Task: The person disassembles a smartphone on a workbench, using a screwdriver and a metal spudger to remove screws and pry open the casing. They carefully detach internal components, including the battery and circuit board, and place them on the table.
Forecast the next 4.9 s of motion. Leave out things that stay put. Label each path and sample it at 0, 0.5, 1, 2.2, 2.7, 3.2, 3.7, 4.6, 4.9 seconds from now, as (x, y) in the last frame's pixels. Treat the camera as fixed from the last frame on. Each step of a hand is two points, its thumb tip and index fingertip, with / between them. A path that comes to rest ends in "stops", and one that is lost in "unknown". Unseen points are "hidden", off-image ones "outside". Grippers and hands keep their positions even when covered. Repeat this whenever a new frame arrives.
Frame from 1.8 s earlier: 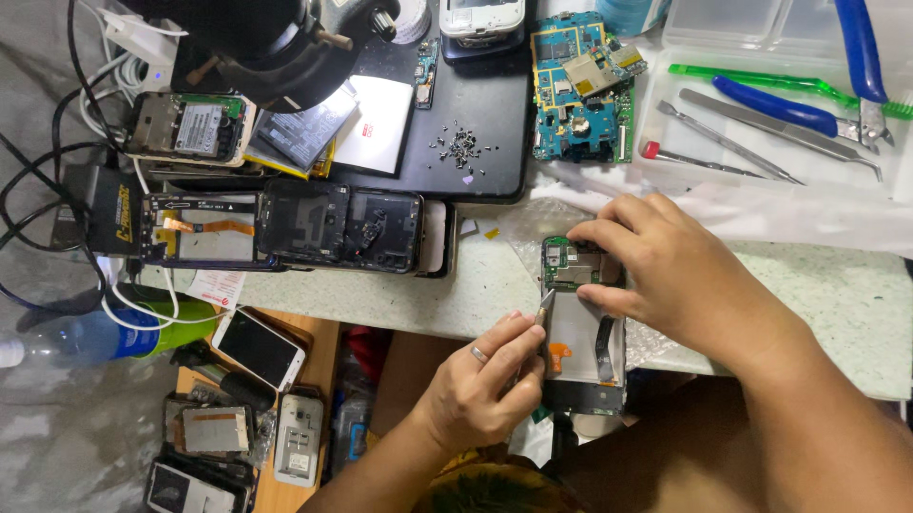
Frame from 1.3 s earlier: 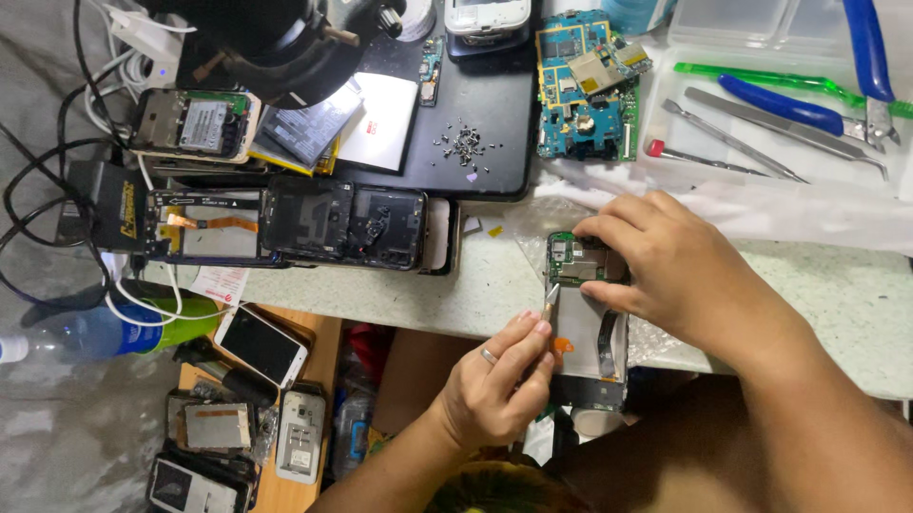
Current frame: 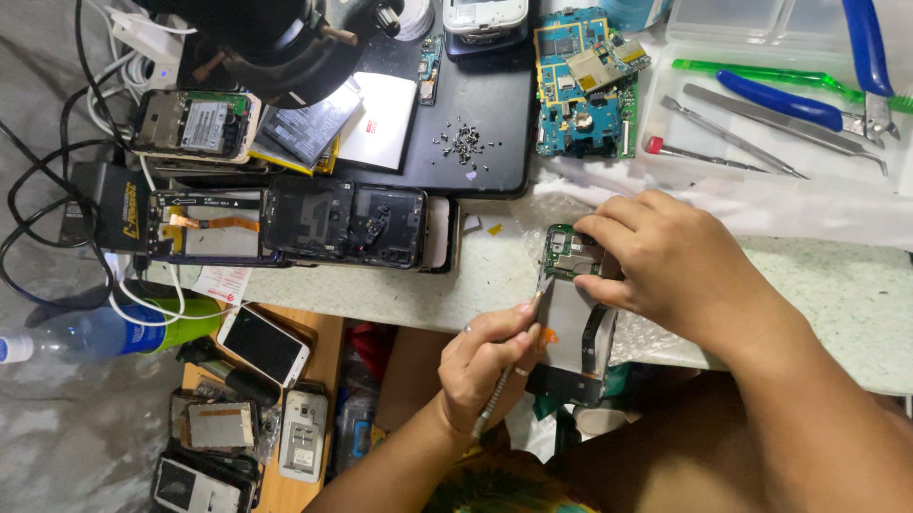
metal craft knife: (512, 356) (522, 346) (520, 347) (524, 339) (529, 324) (522, 331) (616, 269) (793, 154) (754, 148)
left hand: (543, 330)/(523, 341) (542, 336)/(531, 338) (540, 341)/(531, 348) (538, 340)/(533, 337) (536, 338)/(507, 361) (536, 333)/(516, 352) (586, 223)/(590, 195) (775, 138)/(756, 142) (746, 107)/(768, 103)

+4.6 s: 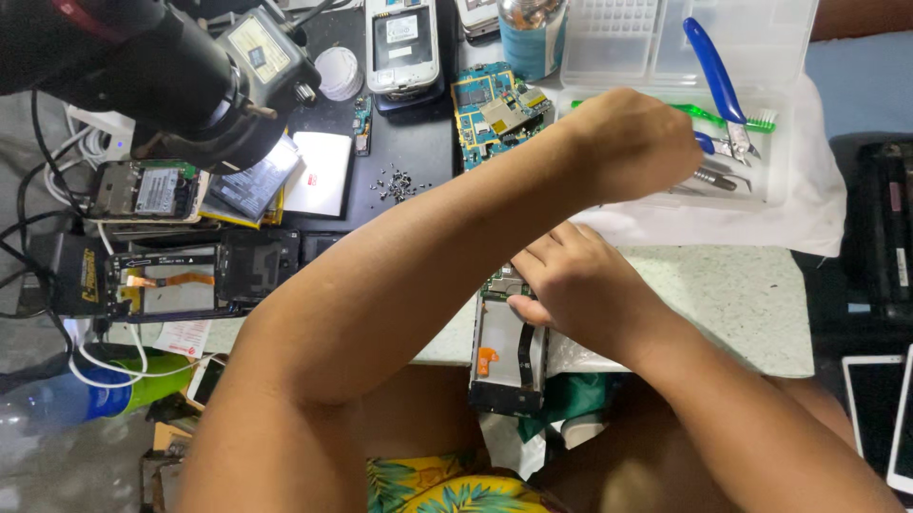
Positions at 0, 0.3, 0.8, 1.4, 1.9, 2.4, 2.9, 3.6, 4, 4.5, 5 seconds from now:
metal craft knife: (693, 170) (649, 170) stops
flat metal spudger: (682, 187) (682, 187) (651, 179) (413, 304) (453, 354) (457, 351) (459, 352) (459, 350) (459, 354) (459, 345) (441, 341)
left hand: (666, 159)/(654, 163) (638, 135)/(656, 130) (661, 134)/(662, 136) (449, 302)/(435, 304) (474, 371)/(470, 368) (480, 372)/(475, 368) (478, 369)/(472, 370) (482, 375)/(479, 370) (483, 370)/(471, 378) (484, 369)/(466, 375) (472, 357)/(450, 370)

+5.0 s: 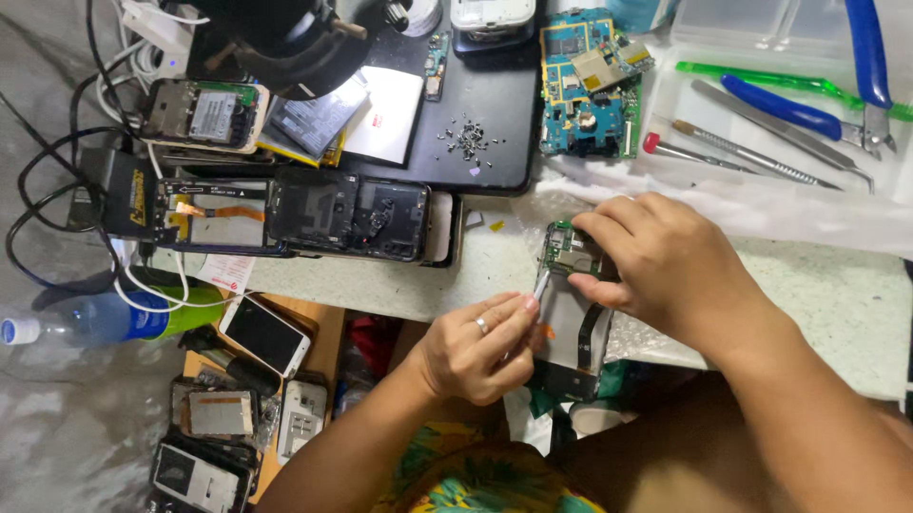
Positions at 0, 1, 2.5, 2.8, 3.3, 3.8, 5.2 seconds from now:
flat metal spudger: (525, 315) (552, 293) (616, 306) (583, 256) (544, 205) (540, 188) (559, 183)
green circuit board with metal shields: (575, 249) (651, 243) (722, 227) (751, 199) (672, 165) (652, 171) (659, 176)
opened phone frame with orange tab: (573, 313) (593, 314) (630, 315) (616, 271) stops
left hand: (537, 335)/(512, 345) (549, 351)/(565, 338) (578, 361)/(586, 332) (597, 306)/(593, 289) (612, 187)/(616, 142) (597, 175)/(603, 141) (610, 168)/(615, 147)
right hand: (579, 283)/(587, 222) (661, 274)/(643, 208) (751, 237)/(726, 197) (781, 210)/(762, 162) (682, 189)/(682, 149) (694, 187)/(685, 160) (719, 175)/(685, 171)

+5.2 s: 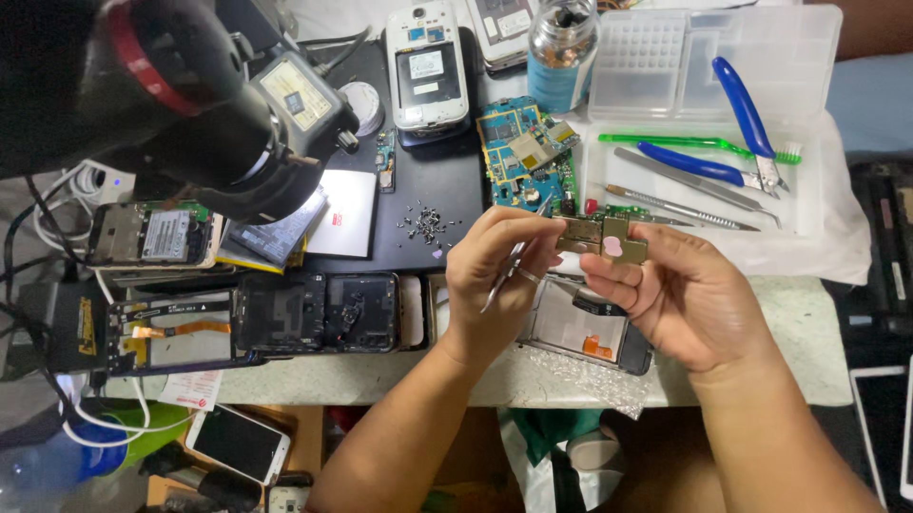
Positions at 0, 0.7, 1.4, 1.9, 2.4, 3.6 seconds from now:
flat metal spudger: (515, 256) (490, 252) (483, 254) (489, 264) (504, 174) (493, 347)
green circuit board with metal shields: (601, 238) (586, 201) (579, 199) (577, 204) (534, 133) hidden
opened phone frame with orange tab: (582, 322) (582, 322) (582, 322) (582, 322) (582, 322) (570, 238)
left hand: (557, 238)/(559, 222) (539, 230)/(537, 199) (526, 225)/(530, 202) (537, 235)/(529, 203) (525, 180)/(532, 163) (546, 356)/(519, 317)
right hand: (651, 229)/(622, 227) (617, 217)/(610, 206) (626, 208)/(615, 214) (618, 212)/(601, 215) (649, 196)/(645, 206) (617, 258)/(617, 251)

